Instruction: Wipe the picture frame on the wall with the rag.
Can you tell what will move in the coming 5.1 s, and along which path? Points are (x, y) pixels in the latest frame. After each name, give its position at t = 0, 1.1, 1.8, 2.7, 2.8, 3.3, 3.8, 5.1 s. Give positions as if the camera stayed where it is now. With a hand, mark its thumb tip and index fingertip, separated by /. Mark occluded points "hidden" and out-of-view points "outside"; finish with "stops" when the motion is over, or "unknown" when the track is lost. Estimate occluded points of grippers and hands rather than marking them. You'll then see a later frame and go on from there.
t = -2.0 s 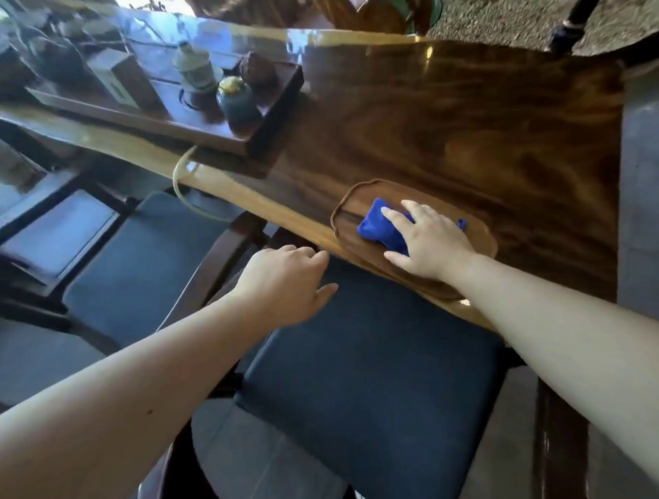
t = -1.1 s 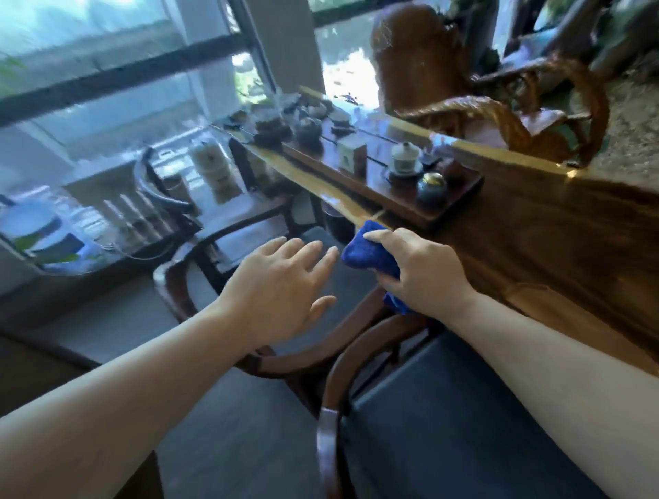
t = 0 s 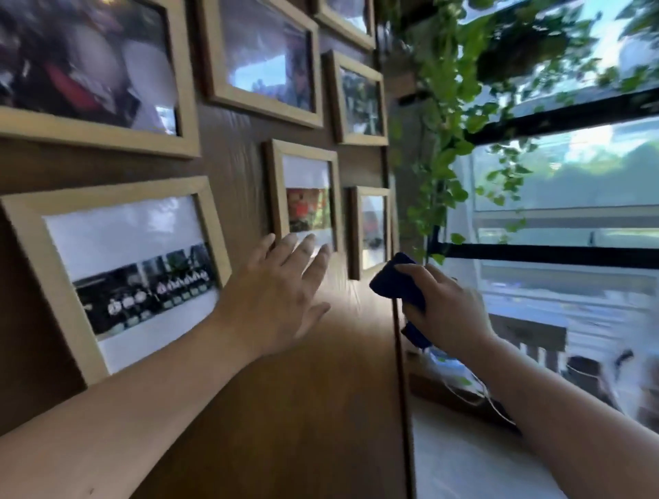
blue rag: (399, 288) (382, 210) (385, 220) (389, 241) (386, 245) (384, 258) (394, 216) (381, 101)
left hand: (325, 306)/(317, 249) (370, 217)/(359, 188) (370, 230)/(364, 185) (370, 231)/(364, 185) (369, 231)/(364, 185) (369, 231)/(364, 186) (373, 216)/(366, 177) (365, 133)/(347, 76)
right hand: (406, 305)/(400, 268) (385, 220)/(383, 199) (379, 226)/(380, 213) (390, 256)/(386, 241) (386, 257)/(381, 244) (387, 269)/(380, 256) (394, 226)/(390, 206) (374, 104)/(380, 96)

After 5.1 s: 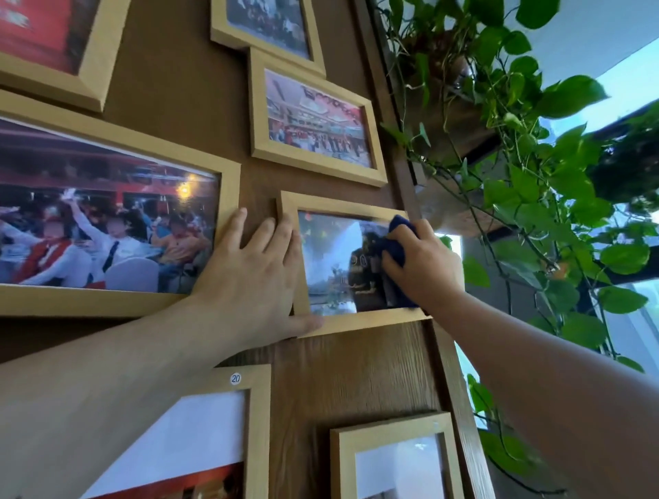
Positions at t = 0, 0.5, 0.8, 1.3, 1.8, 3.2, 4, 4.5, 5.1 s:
blue rag: (396, 247) (388, 255) (341, 279) (410, 294) (282, 240) (39, 212) outside (193, 290) (84, 443)
left hand: (333, 314)/(299, 219) (334, 316)/(298, 220) (341, 319)/(299, 221) (340, 321)/(298, 219) (182, 294)/(167, 183) outside outside outside outside
right hand: (384, 254)/(394, 239) (376, 267)/(383, 252) (331, 296)/(330, 270) (404, 309)/(401, 287) (267, 255)/(268, 222) (8, 224)/(23, 183) outside (169, 287)/(177, 263) (50, 453)/(90, 376)

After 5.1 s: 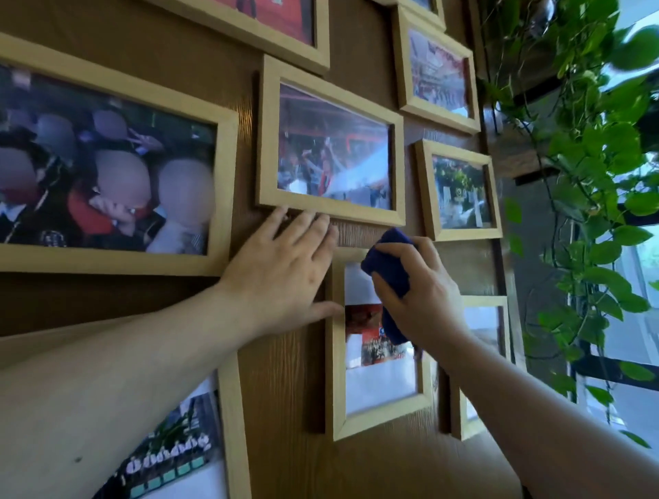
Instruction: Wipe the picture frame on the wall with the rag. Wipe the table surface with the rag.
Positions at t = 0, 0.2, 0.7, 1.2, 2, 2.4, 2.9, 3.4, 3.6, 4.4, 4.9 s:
blue rag: (389, 273) (366, 279) (412, 303) (413, 321) (391, 358) (408, 361) (399, 402) (430, 368) (438, 361) outside hidden
left hand: (349, 302)/(334, 220) (350, 319)/(342, 239) (352, 323)/(346, 241) (350, 321)/(347, 240) (350, 324)/(346, 244) (350, 322)/(346, 243) (348, 322)/(344, 243) (365, 318)/(350, 257) (383, 359)/(373, 305) outside/(486, 428) unknown
right hand: (375, 276)/(381, 244) (351, 288)/(355, 257) (400, 305)/(401, 290) (400, 331)/(399, 311) (381, 372)/(377, 350) (403, 381)/(397, 362) (390, 423)/(381, 398) (426, 388)/(415, 362) (433, 378)/(423, 351) outside/(546, 484) unknown

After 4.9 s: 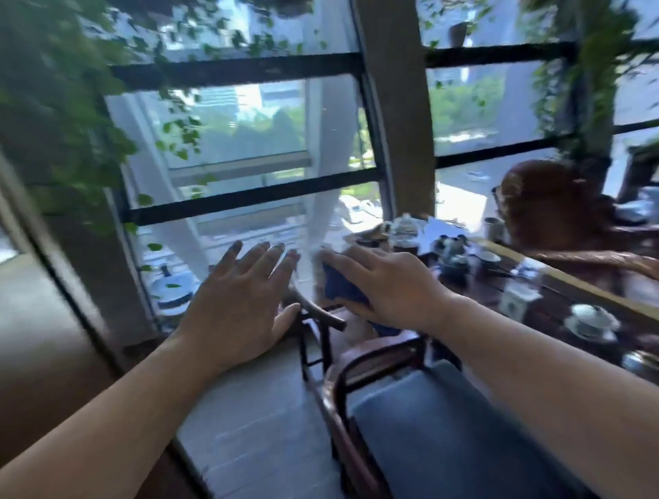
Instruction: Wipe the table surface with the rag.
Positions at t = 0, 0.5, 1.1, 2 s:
blue rag: (345, 285) outside outside outside
left hand: (295, 309)/(287, 253) (643, 422)/(630, 357) outside outside
right hand: (336, 297)/(324, 251) outside outside outside

